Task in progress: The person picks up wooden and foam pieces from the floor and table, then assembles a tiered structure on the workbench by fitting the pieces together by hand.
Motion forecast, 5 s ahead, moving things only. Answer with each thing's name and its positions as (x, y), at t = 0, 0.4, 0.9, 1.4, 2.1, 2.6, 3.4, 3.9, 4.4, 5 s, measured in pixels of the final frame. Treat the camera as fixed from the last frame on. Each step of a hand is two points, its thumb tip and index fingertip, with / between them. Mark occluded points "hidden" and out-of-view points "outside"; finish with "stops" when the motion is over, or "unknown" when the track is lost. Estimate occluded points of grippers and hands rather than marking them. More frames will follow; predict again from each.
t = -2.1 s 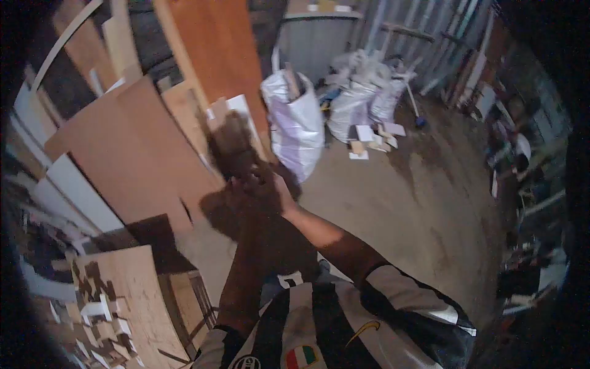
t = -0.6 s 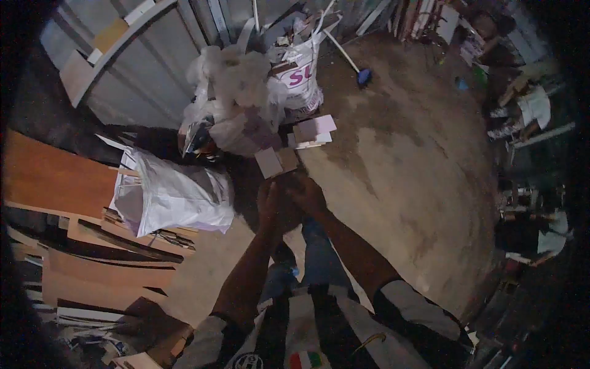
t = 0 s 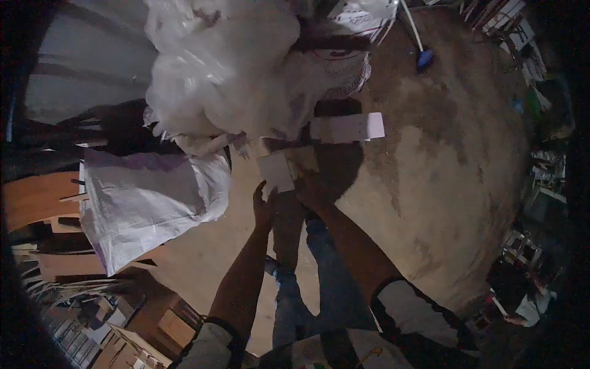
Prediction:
tiered wooden stand with white top: (284, 170) (280, 173) (279, 189) (225, 264) (159, 341) (147, 347) (145, 367) outside outside outside
left hand: (274, 190)/(263, 182) (270, 180)/(258, 174) (262, 199)/(257, 194) (197, 288)/(198, 278) (161, 364)/(162, 357) outside/(150, 365) outside outside outside outside
right hand: (295, 185)/(299, 164) (293, 177)/(291, 154) (286, 199)/(284, 174) (236, 285)/(222, 261) (169, 361)/(147, 350) (150, 355)/(134, 350) outside outside outside outside

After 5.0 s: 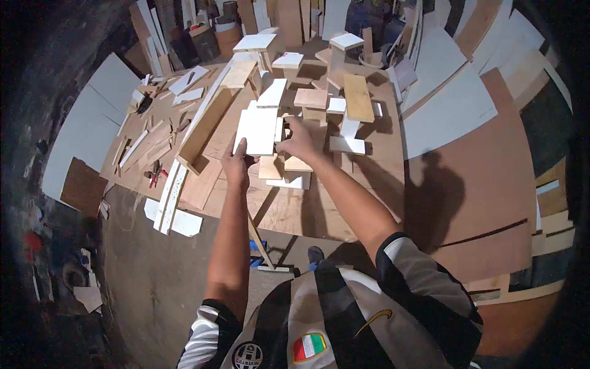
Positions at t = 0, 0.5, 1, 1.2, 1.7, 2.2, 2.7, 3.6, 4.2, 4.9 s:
tiered wooden stand with white top: (270, 145) (259, 143) (258, 138) (258, 139) (256, 139) (279, 135) stops
left hand: (245, 138)/(242, 133) (229, 132)/(227, 127) (231, 123)/(229, 123) (232, 123)/(228, 124) (226, 136)/(229, 136) (269, 163)/(273, 162) (347, 257)/(350, 255) outside outside outside
right hand: (277, 148)/(281, 122) (260, 143)/(266, 113) (258, 132)/(267, 107) (261, 137)/(268, 108) (260, 140)/(272, 110) (282, 168)/(294, 144) (346, 277)/(367, 262) outside outside outside

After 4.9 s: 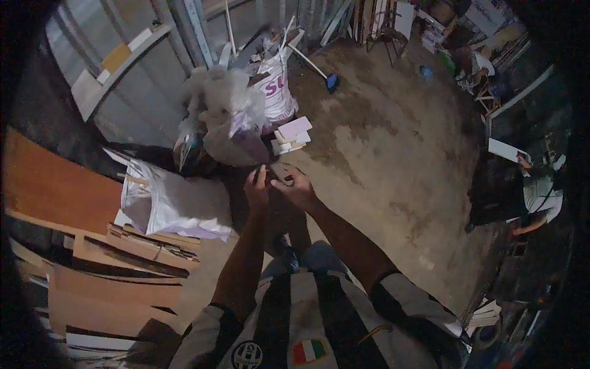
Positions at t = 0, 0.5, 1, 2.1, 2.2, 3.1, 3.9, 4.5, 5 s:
tiered wooden stand with pink top: (291, 136) (291, 136) (291, 136) (293, 142) (293, 146) (255, 190) (195, 317) outside outside
left hand: (268, 175)/(265, 170) (283, 129)/(281, 133) (289, 122)/(288, 124) (283, 146)/(280, 145) (278, 151)/(277, 151) (234, 203)/(226, 210) (171, 365)/(158, 360) outside outside
right hand: (274, 183)/(281, 164) (290, 132)/(294, 122) (303, 119)/(307, 118) (306, 133)/(308, 131) (307, 135)/(308, 135) (273, 207)/(258, 194) (213, 325)/(179, 309) outside unknown

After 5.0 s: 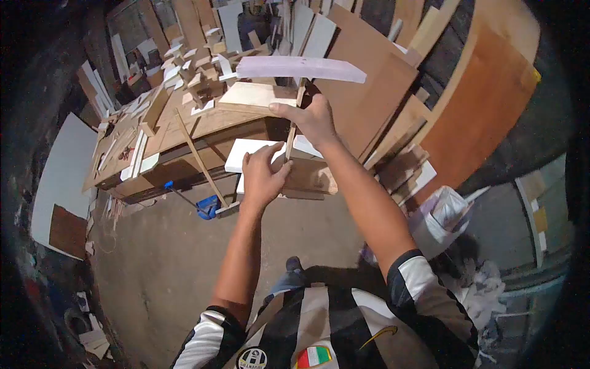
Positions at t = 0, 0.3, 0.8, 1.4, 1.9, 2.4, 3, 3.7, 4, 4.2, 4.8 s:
tiered wooden stand with pink top: (290, 131) (251, 99) (252, 78) (251, 55) (240, 49) (241, 44) (233, 65) (230, 76) stops
left hand: (287, 164)/(279, 143) (256, 122)/(253, 110) (245, 89)/(245, 85) (248, 69)/(250, 69) (226, 71)/(231, 72) (239, 57)/(239, 62) (225, 76)/(225, 80) (218, 88)/(219, 92) stops
right hand: (275, 110)/(283, 98) (227, 78)/(242, 73) (246, 58)/(248, 52) (249, 28)/(248, 26) (243, 27)/(242, 25) (248, 35)/(250, 34) (239, 59)/(240, 60) (232, 69)/(233, 71) (231, 72)/(232, 71) (235, 74)/(235, 70) (235, 73)/(235, 66)

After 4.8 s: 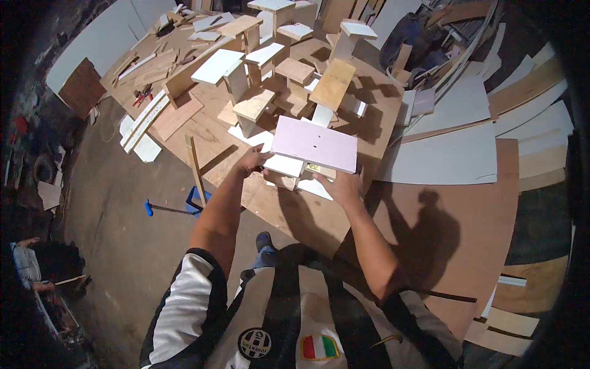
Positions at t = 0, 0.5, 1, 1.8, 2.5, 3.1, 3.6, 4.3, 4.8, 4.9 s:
tiered wooden stand with pink top: (308, 158) (305, 155) (297, 153) stops
left hand: (274, 154)/(275, 151) (269, 153)/(268, 159) (263, 157)/(262, 160) (253, 166)/(252, 168) (260, 177)/(261, 180) (252, 212)/(253, 215) (241, 229)/(244, 231) (169, 263)/(176, 265) (136, 250)/(144, 251) (131, 240)/(138, 242)
right hand: (316, 176)/(331, 155) (311, 171)/(325, 154) (301, 170)/(316, 154) (307, 178)/(324, 157) (313, 188)/(330, 164) (305, 201)/(307, 198) (287, 215)/(291, 216) (197, 258)/(202, 255) (159, 240)/(163, 236) (154, 231)/(158, 228)

